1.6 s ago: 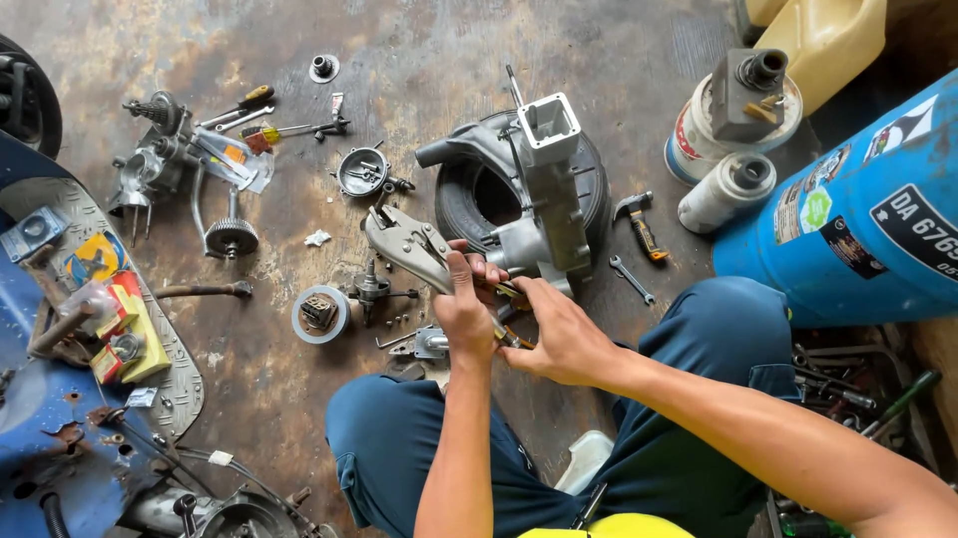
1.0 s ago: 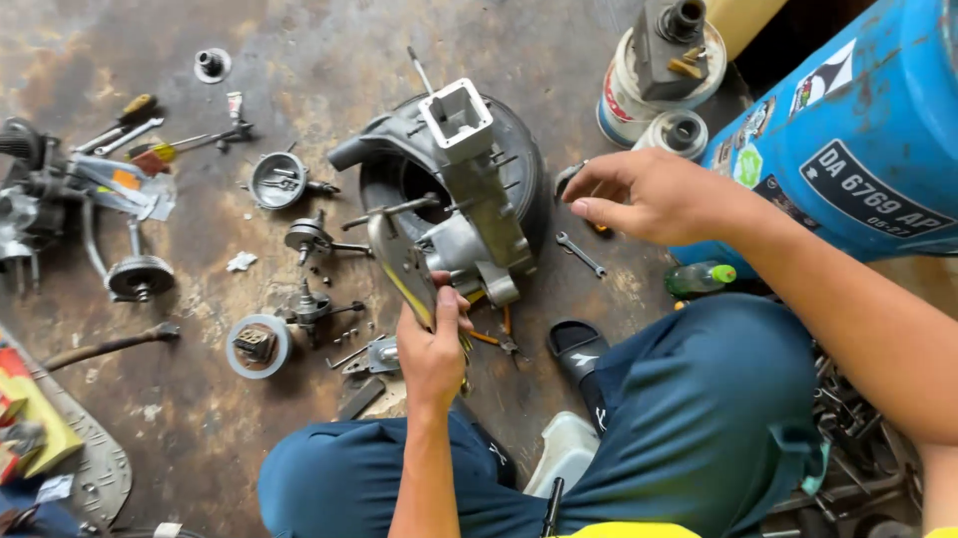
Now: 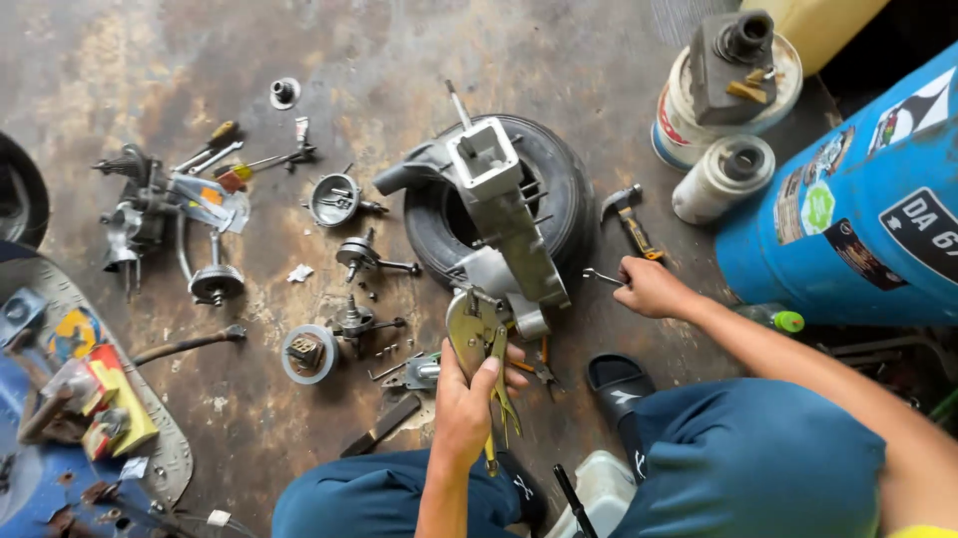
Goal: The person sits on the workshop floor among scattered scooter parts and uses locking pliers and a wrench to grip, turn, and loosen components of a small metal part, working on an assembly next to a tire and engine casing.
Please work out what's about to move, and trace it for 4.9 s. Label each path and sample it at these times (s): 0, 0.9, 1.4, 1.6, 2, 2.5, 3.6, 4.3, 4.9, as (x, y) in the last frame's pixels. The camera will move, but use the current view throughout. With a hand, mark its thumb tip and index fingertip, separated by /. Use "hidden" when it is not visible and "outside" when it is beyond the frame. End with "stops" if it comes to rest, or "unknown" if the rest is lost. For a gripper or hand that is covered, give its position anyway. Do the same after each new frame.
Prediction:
yellow-handled locking pliers: (482, 363) (469, 386) (474, 387) (471, 390) (470, 389) (459, 397) (467, 398) (445, 401) (449, 396)
silver open-end wrench: (615, 281) (501, 346) (514, 343) (514, 345) (512, 345) (483, 313) hidden (439, 327) (435, 365)
long metal stud with nut: (473, 296) (458, 323) (465, 322) (463, 323) (460, 323) (410, 333) (470, 327) (393, 336) (397, 333)
left hand: (491, 363)/(489, 332) (473, 373)/(487, 366) (478, 374)/(492, 367) (478, 373)/(490, 366) (474, 373)/(488, 364) (468, 380)/(460, 344) (483, 385)/(471, 342) (438, 377)/(429, 330) (444, 370)/(459, 362)
right hand: (625, 291)/(629, 285) (488, 361)/(473, 352) (493, 365)/(488, 356) (494, 361)/(491, 355) (498, 372)/(467, 345) (470, 336)/(468, 323) (469, 307)/(477, 302) (477, 334)/(482, 317) (469, 434)/(451, 409)

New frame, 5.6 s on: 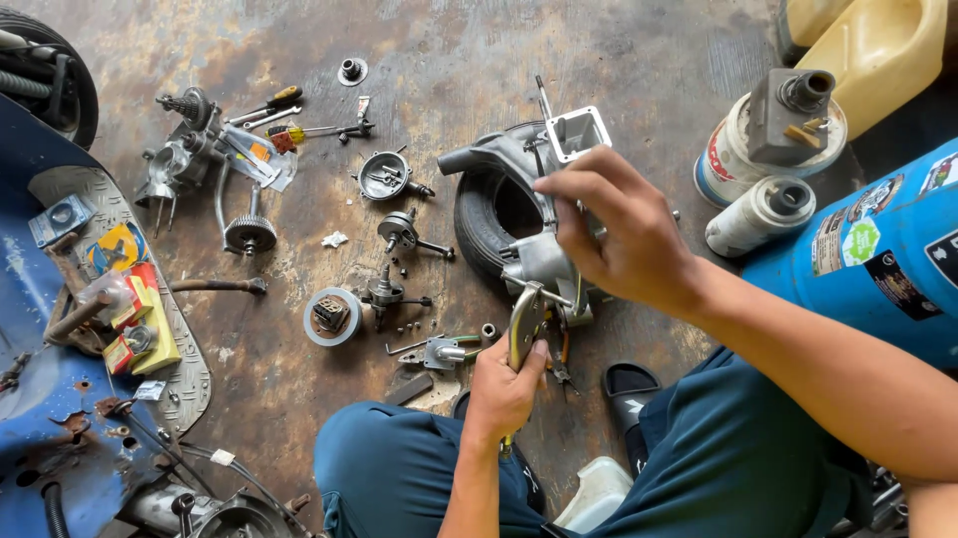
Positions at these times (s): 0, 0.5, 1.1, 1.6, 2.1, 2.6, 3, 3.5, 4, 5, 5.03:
yellow-handled locking pliers: (518, 353) (490, 348) (481, 354) (532, 354) (528, 355) (482, 354) (480, 350) (525, 353) (497, 349) (499, 341) (497, 341)
silver open-end wrench: (576, 262) (514, 262) (491, 329) (552, 246) (577, 253) (497, 287) (489, 320) (507, 292) (527, 261) (517, 323) (514, 322)
long metal stud with nut: (536, 290) (463, 282) (456, 284) (550, 301) (532, 289) (443, 284) (451, 285) (461, 281) (471, 277) (482, 274) (480, 274)
left hand: (541, 343)/(551, 360) (496, 332)/(495, 292) (491, 325)/(510, 337) (557, 351)/(561, 349) (547, 348)/(552, 337) (484, 326)/(487, 309) (490, 330)/(489, 315) (547, 344)/(552, 343) (504, 329)/(504, 311) (520, 331)/(521, 324) (517, 330)/(520, 326)
right hand: (563, 203)/(539, 185) (540, 259)/(544, 242) (516, 389)/(492, 380) (513, 229)/(511, 203) (582, 187)/(551, 179) (544, 327)/(504, 304) (531, 383)/(518, 370) (517, 261)/(510, 239) (573, 271)/(544, 231) (519, 378)/(520, 369) (520, 378)/(522, 368)

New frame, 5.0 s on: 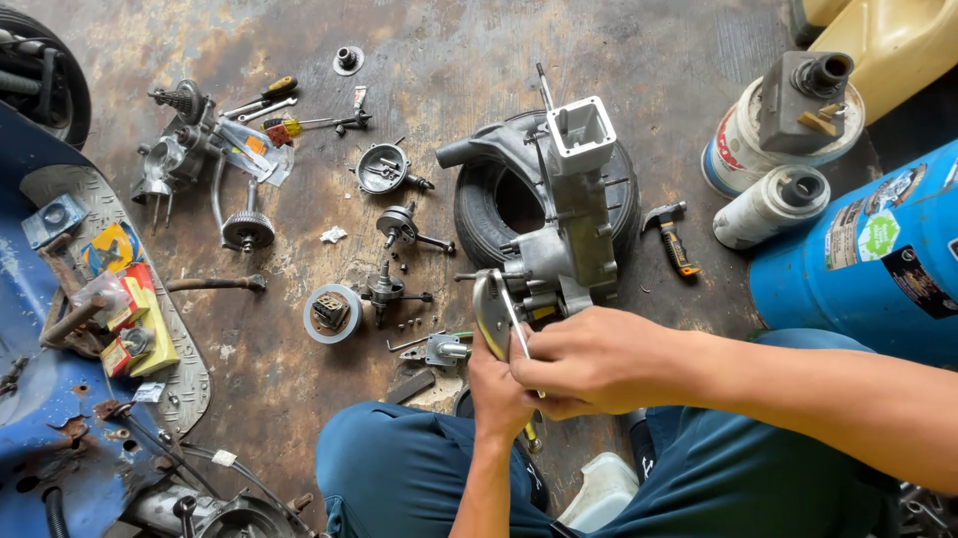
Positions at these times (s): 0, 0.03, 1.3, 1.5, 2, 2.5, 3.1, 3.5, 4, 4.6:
silver open-end wrench: (518, 329) (515, 329) (556, 297) (557, 299) (589, 246) (589, 231) (582, 237) (532, 328) (585, 235) (545, 336)
long metal stud with nut: (482, 275) (479, 275) (485, 286) (483, 289) (498, 292) (509, 300) (509, 299) (486, 281) (510, 298) (494, 284)
left hand: (521, 333)/(522, 326) (518, 332)/(521, 328) (505, 335)/(477, 302) (503, 336)/(477, 302) (507, 336)/(484, 298) (512, 343)/(491, 301) (512, 341)/(494, 298) (504, 333)/(495, 304) (513, 342)/(493, 298) (509, 336)/(512, 330)
right hand: (521, 386)/(521, 376) (522, 386)/(523, 375) (526, 296)/(525, 278) (528, 300)/(529, 283) (586, 217)/(585, 233) (587, 182)/(582, 219) (566, 207)/(573, 232) (528, 375)/(530, 367) (583, 183)/(573, 221) (523, 380)/(544, 361)

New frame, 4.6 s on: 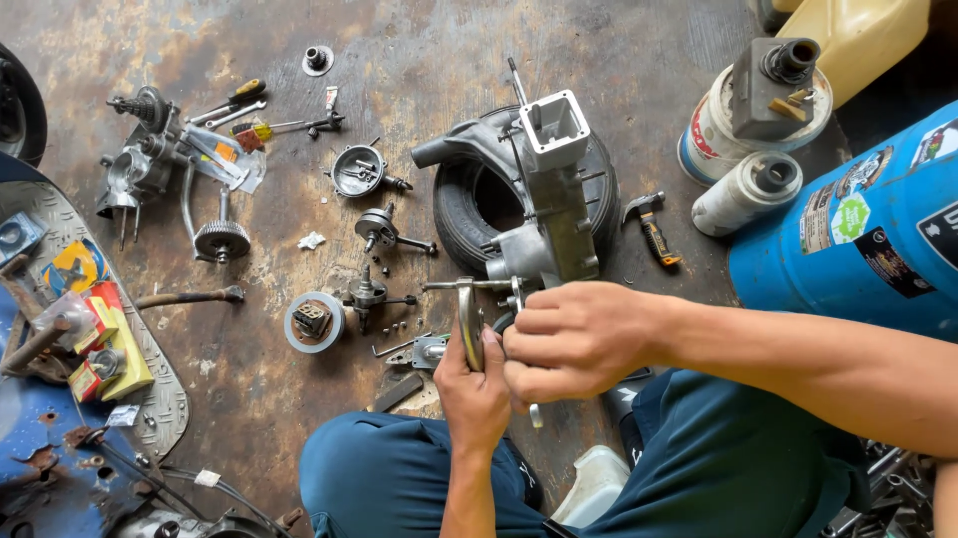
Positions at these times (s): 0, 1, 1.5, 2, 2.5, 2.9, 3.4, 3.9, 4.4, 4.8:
yellow-handled locking pliers: (473, 350) (480, 359) (474, 356) (473, 358) (489, 352) (501, 354) stops
silver open-end wrench: (524, 336) (560, 228) (553, 235) (539, 236) (560, 205) (567, 239) (576, 290) (566, 307) (566, 314) (568, 319)
long metal stud with nut: (472, 284) (487, 304) (480, 296) (478, 300) (471, 286) (496, 286) (490, 285) stops
left hand: (490, 336)/(492, 329) (494, 340)/(473, 300) (490, 338)/(468, 299) (490, 337)/(467, 296) (504, 337)/(515, 331) (516, 346)/(522, 323) (509, 347)/(516, 326) (514, 349)/(519, 335) stops
right hand: (504, 382)/(524, 363) (538, 232)/(552, 212) (529, 269)/(546, 238) (521, 232)/(517, 237) (546, 195)/(554, 198) (541, 265)/(555, 246) (539, 296)/(525, 293) (553, 316)/(529, 307) stops

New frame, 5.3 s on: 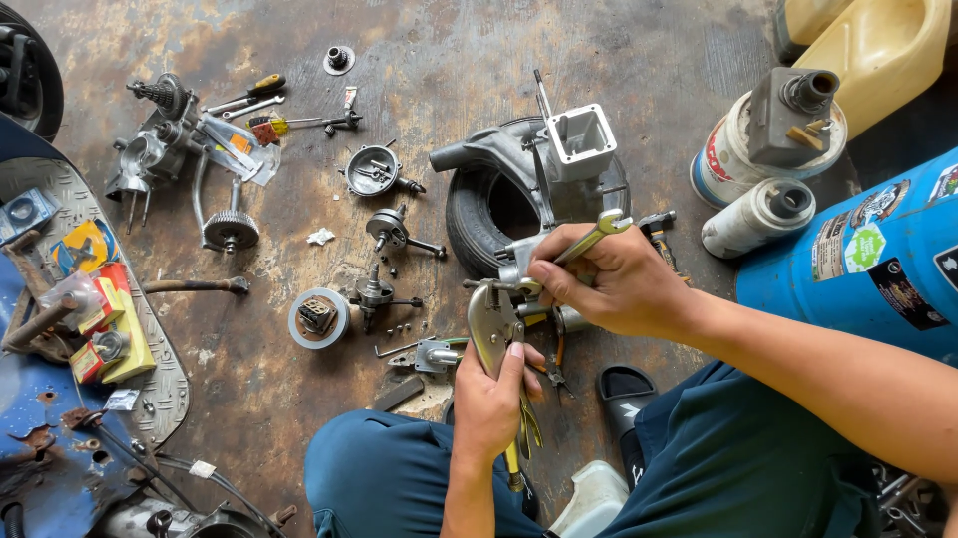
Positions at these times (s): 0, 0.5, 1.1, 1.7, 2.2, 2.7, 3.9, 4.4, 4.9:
yellow-handled locking pliers: (501, 357) (509, 360) (484, 354) (480, 359) (484, 365) (481, 367) (482, 363) (483, 364) (496, 362)
silver open-end wrench: (576, 250) (618, 274) (552, 309) (559, 303) (552, 276) (629, 249) (585, 316) (577, 294) (593, 253)
long metal stud with nut: (500, 285) (506, 287) (479, 287) (474, 295) (478, 307) (477, 308) (477, 302) (477, 301) (515, 299)
left hand: (518, 348)/(517, 335) (526, 352)/(527, 338) (506, 343)/(499, 328) (498, 345)/(470, 313) (494, 349)/(466, 314) (494, 351)/(464, 317) (492, 359)/(461, 312) (493, 359)/(465, 312) (520, 357)/(511, 313)
right hand: (539, 277)/(535, 270) (574, 279)/(536, 272) (529, 296)/(526, 274) (525, 306)/(528, 285) (524, 285)/(551, 320) (593, 249)/(561, 263) (563, 324)/(556, 308) (558, 315)/(549, 296) (575, 281)/(622, 120)

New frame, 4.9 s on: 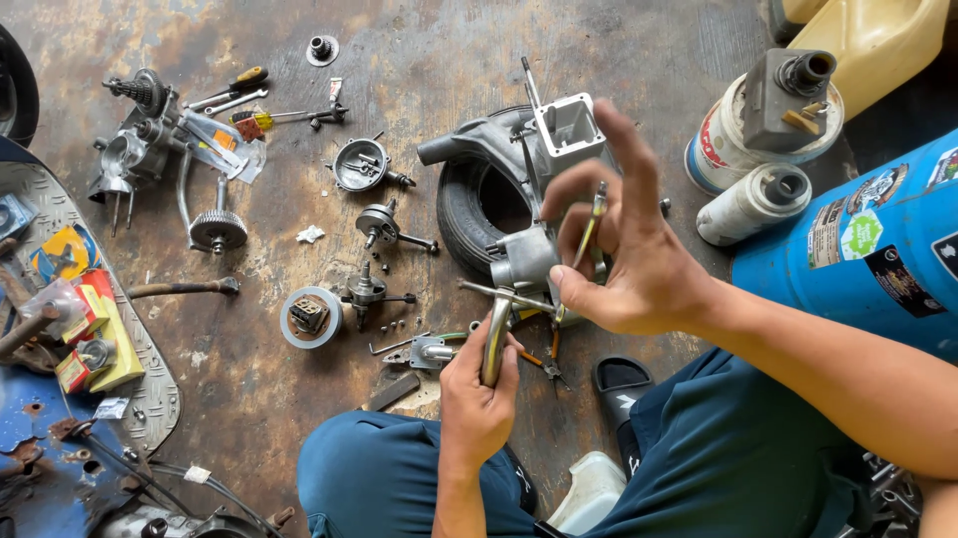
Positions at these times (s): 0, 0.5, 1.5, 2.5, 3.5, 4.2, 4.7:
yellow-handled locking pliers: (491, 360) (490, 350) (504, 347) (463, 341) (494, 342) (498, 345) (495, 335)
silver open-end wrench: (582, 250) (523, 253) (576, 228) (506, 297) (553, 278) (533, 254) hidden
long metal stud with nut: (509, 296) (473, 282) (513, 284) (446, 279) (490, 278) (476, 283) (490, 274)
left hand: (514, 354)/(505, 310) (505, 342)/(501, 295) (515, 338)/(498, 292) (473, 330)/(438, 289) (497, 331)/(477, 287) (516, 351)/(512, 291) (508, 333)/(497, 292)
right hand: (566, 278)/(607, 114) (545, 240)/(555, 224) (575, 162)/(565, 175) (522, 356)/(507, 323) (534, 291)/(529, 269) (575, 233)/(565, 188) (551, 282)/(519, 273)

